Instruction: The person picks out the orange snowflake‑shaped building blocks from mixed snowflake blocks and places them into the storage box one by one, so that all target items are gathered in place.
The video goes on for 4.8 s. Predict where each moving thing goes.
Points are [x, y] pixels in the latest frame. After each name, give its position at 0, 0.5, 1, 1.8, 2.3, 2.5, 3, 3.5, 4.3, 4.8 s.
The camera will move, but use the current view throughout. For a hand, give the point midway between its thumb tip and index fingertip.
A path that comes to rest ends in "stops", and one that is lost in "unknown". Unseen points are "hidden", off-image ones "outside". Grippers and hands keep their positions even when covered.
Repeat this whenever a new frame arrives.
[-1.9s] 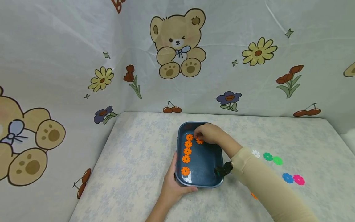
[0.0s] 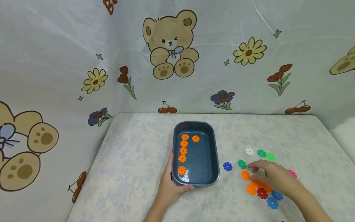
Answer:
orange snowflake block: [257, 184] [257, 184] [257, 184] [258, 183] [257, 185] [256, 185] [243, 172] [214, 161] [194, 155] [193, 152]
right hand: [251, 175] [252, 182] [257, 185] [258, 188] [257, 189] [256, 189] [243, 176] [215, 163] [196, 158] [196, 157]

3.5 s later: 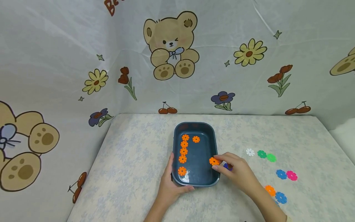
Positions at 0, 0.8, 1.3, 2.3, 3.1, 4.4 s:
orange snowflake block: [214, 162] [195, 156] [194, 153] [194, 148] stops
right hand: [215, 164] [196, 159] [197, 158] [198, 152] [242, 163] [246, 173]

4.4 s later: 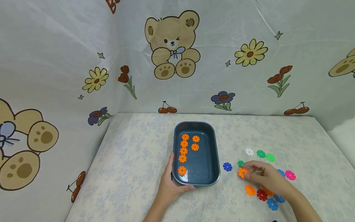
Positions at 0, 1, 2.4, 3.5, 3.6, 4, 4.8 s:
orange snowflake block: [243, 173] [220, 157] [202, 154] [195, 153] stops
right hand: [245, 172] [222, 159] [204, 157] [198, 157] [198, 156] [213, 150] [268, 185]

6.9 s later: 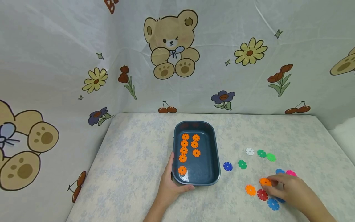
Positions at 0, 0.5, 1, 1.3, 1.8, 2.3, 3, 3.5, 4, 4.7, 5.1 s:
orange snowflake block: [266, 183] [254, 170] [218, 161] [204, 162] [198, 163] [196, 159] stops
right hand: [269, 188] [259, 176] [222, 164] [207, 165] [203, 166] [201, 163] [231, 161] [254, 195] [251, 195] [251, 196] [249, 194]

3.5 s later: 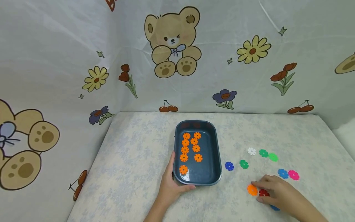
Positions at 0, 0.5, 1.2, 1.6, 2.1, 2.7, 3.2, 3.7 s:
orange snowflake block: [252, 190] [252, 192] [253, 192] [252, 191] [231, 168] [205, 166] [202, 170] [202, 168]
right hand: [256, 195] [253, 195] [252, 196] [250, 194] [233, 173] [206, 170] [203, 173] [201, 171]

